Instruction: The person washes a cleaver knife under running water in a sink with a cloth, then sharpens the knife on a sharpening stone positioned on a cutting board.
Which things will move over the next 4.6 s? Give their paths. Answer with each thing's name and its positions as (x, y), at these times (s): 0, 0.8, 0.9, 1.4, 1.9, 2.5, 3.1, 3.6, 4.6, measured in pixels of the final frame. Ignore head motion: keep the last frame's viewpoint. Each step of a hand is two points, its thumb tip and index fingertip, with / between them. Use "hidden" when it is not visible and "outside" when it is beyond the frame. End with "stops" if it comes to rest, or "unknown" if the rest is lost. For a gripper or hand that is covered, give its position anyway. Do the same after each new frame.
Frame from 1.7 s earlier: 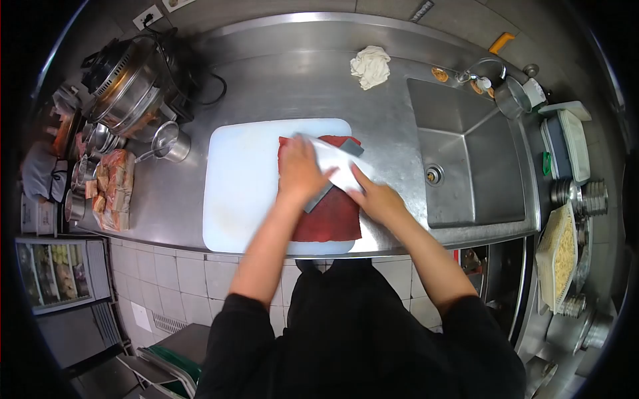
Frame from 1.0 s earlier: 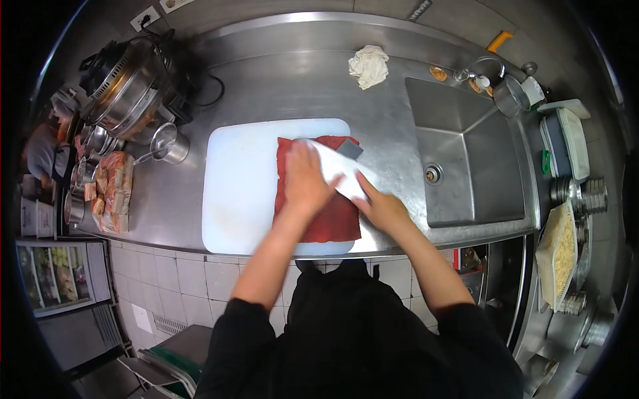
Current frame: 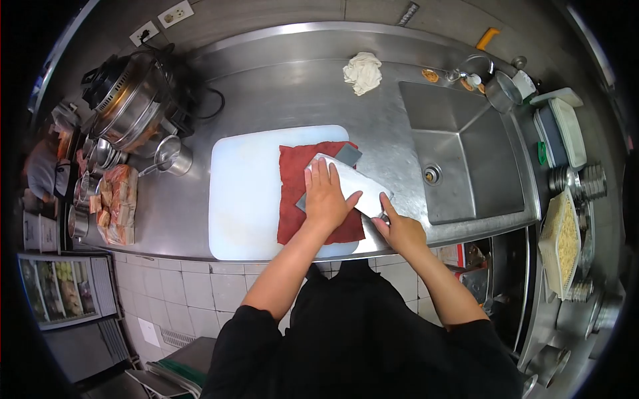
steel cleaver knife: (355, 187) (342, 170) (350, 182) (348, 181) (346, 176) (329, 150) (339, 153) (342, 157) (350, 162)
left hand: (358, 193)/(329, 163) (339, 173)/(310, 146) (349, 187)/(321, 158) (350, 189)/(322, 160) (346, 183)/(317, 154) (328, 153)/(299, 130) (336, 155)/(308, 130) (339, 157)/(311, 132) (346, 166)/(319, 136)
right hand: (372, 218)/(380, 192) (356, 198)/(364, 173) (367, 214)/(375, 190) (367, 216)/(376, 191) (365, 214)/(374, 184) (345, 178)/(351, 153) (354, 180)/(361, 155) (356, 184)/(363, 160) (363, 193)/(371, 165)

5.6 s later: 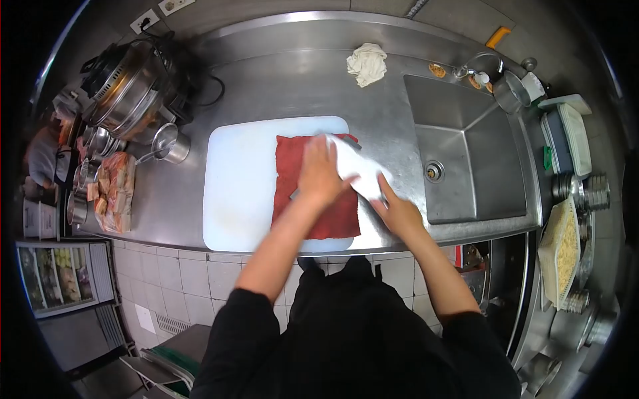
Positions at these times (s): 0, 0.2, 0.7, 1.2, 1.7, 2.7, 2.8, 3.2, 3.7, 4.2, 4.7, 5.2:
steel cleaver knife: (358, 170) (357, 173) (351, 171) (347, 166) (339, 157) (323, 143) (332, 155) (323, 147) (327, 152) (330, 157) (343, 170) (359, 180)
left hand: (356, 176)/(329, 140) (355, 180)/(328, 144) (349, 180)/(323, 144) (346, 173)/(319, 138) (336, 164)/(309, 131) (321, 150)/(294, 122) (331, 163)/(303, 132) (320, 154)/(292, 127) (327, 158)/(298, 129) (329, 164)/(300, 135) (344, 180)/(315, 148) (361, 191)/(335, 153)
right hand: (371, 205)/(381, 175) (372, 209)/(382, 180) (366, 207)/(375, 177) (361, 199)/(370, 172) (355, 188)/(362, 161) (340, 170)/(346, 146) (351, 185)/(356, 160) (339, 173)/(345, 150) (345, 183)/(352, 157) (349, 187)/(354, 162) (362, 205)/(369, 178) (375, 217)/(385, 189)

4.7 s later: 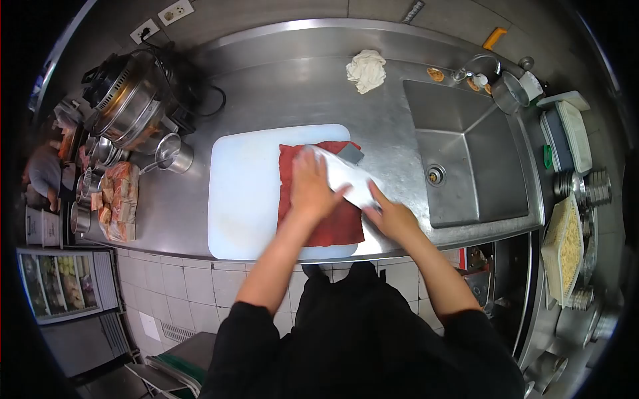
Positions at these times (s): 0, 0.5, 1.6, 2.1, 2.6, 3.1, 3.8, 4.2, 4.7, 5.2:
steel cleaver knife: (345, 178) (362, 187) (360, 185) (378, 117) (375, 189) (351, 173) (366, 193) (376, 204) (370, 198) (365, 190)
left hand: (347, 187)/(318, 156) (364, 198)/(337, 161) (361, 195)/(335, 158) (334, 196)/(314, 177) (331, 196)/(309, 177) (351, 175)/(319, 146) (367, 200)/(339, 167) (377, 213)/(350, 179) (372, 208)/(345, 173) (366, 199)/(338, 164)
right hand: (365, 212)/(372, 185) (379, 223)/(388, 195) (374, 224)/(383, 191) (394, 158)/(406, 136) (399, 228)/(408, 200) (365, 206)/(372, 178) (384, 228)/(391, 196) (391, 235)/(397, 204) (388, 235)/(396, 203) (384, 226)/(391, 195)

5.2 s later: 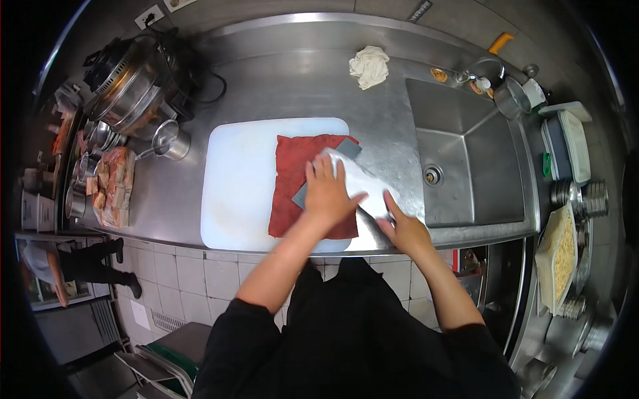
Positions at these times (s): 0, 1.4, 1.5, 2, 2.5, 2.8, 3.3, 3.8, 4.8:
steel cleaver knife: (361, 186) (360, 192) (347, 165) (343, 161) (339, 155) (364, 195) (362, 194) (359, 192) (350, 182)
left hand: (362, 194)/(336, 157) (362, 205)/(337, 168) (345, 171)/(317, 139) (341, 165)/(314, 134) (337, 159)/(310, 130) (365, 205)/(341, 170) (365, 208)/(340, 173) (360, 203)/(334, 168) (354, 196)/(326, 163)
right hand: (379, 223)/(387, 192) (378, 231)/(386, 202) (360, 199)/(367, 172) (357, 192)/(365, 164) (354, 185)/(361, 158) (381, 232)/(389, 199) (377, 229)/(384, 199) (372, 225)/(380, 194) (370, 221)/(377, 190)

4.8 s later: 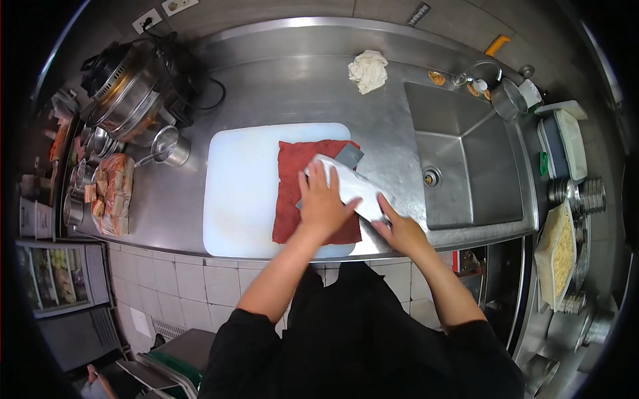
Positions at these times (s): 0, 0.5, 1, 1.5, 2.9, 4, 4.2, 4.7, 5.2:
steel cleaver knife: (353, 188) (351, 186) (339, 175) (331, 164) (357, 174) (341, 152) (371, 200) (366, 194) (362, 194)
left hand: (357, 201)/(330, 168) (355, 198)/(327, 165) (339, 182)/(309, 153) (331, 170)/(302, 143) (359, 181)/(332, 149) unknown
right hand: (374, 225)/(380, 194) (371, 225)/(376, 193) (356, 205)/(361, 177) (349, 195)/(354, 167) (375, 210)/(382, 181) (356, 186)/(363, 159) (386, 237)/(393, 205) (380, 234)/(388, 201) (377, 230)/(383, 197)

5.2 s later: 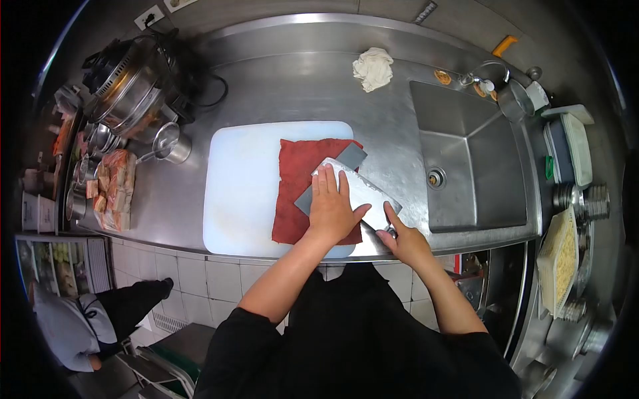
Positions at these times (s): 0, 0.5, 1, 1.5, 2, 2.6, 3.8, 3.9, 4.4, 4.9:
steel cleaver knife: (363, 195) (362, 197) (356, 190) (354, 187) (351, 182) (336, 152) (378, 202) (364, 180) (355, 171) (356, 166)
left hand: (367, 207)/(340, 171) (366, 209)/(340, 174) (359, 203)/(330, 168) (357, 198)/(328, 165) (353, 192)/(325, 158) (337, 156)/(307, 129) (379, 214)/(356, 176) (364, 187)/(339, 152) (355, 177)/(329, 144) (356, 171)/(330, 139)
right hand: (377, 231)/(385, 198) (378, 235)/(385, 203) (373, 230)/(380, 199) (372, 227)/(379, 197) (369, 220)/(375, 189) (355, 187)/(359, 158) (391, 236)/(399, 204) (380, 218)/(387, 186) (370, 209)/(379, 179) (369, 201)/(378, 173)

